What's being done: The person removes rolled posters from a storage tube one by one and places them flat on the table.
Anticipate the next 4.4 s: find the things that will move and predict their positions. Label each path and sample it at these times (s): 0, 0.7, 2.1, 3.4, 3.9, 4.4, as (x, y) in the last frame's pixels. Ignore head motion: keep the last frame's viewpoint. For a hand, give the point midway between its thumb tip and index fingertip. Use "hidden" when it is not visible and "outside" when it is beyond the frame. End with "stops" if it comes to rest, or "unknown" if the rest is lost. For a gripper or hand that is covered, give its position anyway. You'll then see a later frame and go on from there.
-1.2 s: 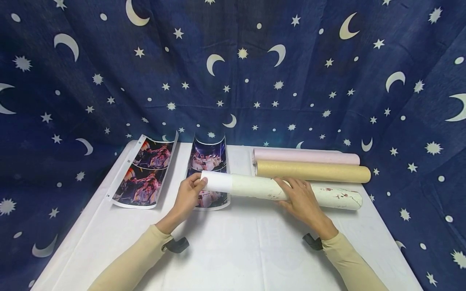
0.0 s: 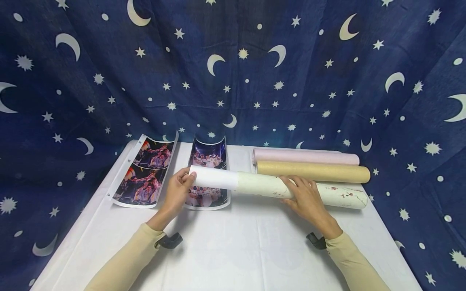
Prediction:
cream floral storage tube: (302, 191) (307, 191) (317, 192) (316, 185) (314, 176) (313, 172)
World Champions poster: (216, 179) (215, 177) (200, 171) (187, 162) (187, 163) (189, 166)
yellow storage tube: (313, 171) (313, 171) (313, 171) (313, 171) (309, 160) (307, 156)
pink storage tube: (307, 157) (307, 157) (307, 157) (307, 157) (303, 148) (301, 144)
left hand: (196, 173) (186, 169) (150, 160) (135, 159) (135, 161) (138, 163)
right hand: (283, 189) (287, 190) (298, 189) (297, 184) (297, 175) (296, 170)

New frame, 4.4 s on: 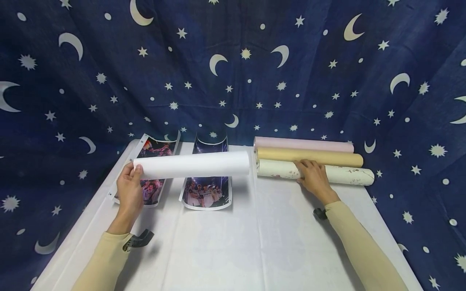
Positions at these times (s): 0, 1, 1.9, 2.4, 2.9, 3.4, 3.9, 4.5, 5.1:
World Champions poster: (191, 166) (218, 171) (236, 171) (238, 166) (235, 164) (236, 166) (238, 168) (239, 171) (243, 175)
left hand: (140, 162) (168, 161) (199, 159) (189, 154) (218, 171) (227, 172) (221, 171) (213, 170) (217, 174)
right hand: (298, 171) (291, 162) (264, 182) (266, 179) (260, 178) (255, 182) (259, 182) (265, 179) (272, 184)

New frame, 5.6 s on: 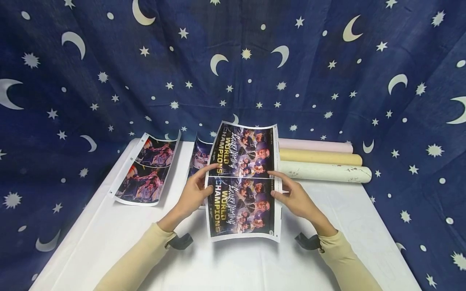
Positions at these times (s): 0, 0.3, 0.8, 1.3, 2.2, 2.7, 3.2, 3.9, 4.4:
World Champions poster: (243, 178) (243, 178) (242, 180) (244, 175) (218, 136) (230, 137) (245, 144) (261, 172) (274, 181)
left hand: (216, 177) (214, 176) (212, 176) (210, 173) (200, 154) (213, 157) (192, 149) (211, 166) (230, 177)
right hand: (272, 184) (274, 181) (276, 181) (282, 176) (266, 167) (271, 156) (289, 158) (308, 171) (319, 183)

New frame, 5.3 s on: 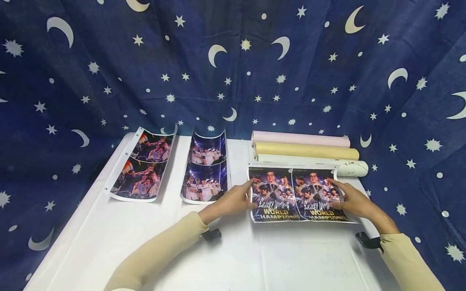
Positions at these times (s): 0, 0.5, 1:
left hand: (257, 192) (265, 194) (267, 197)

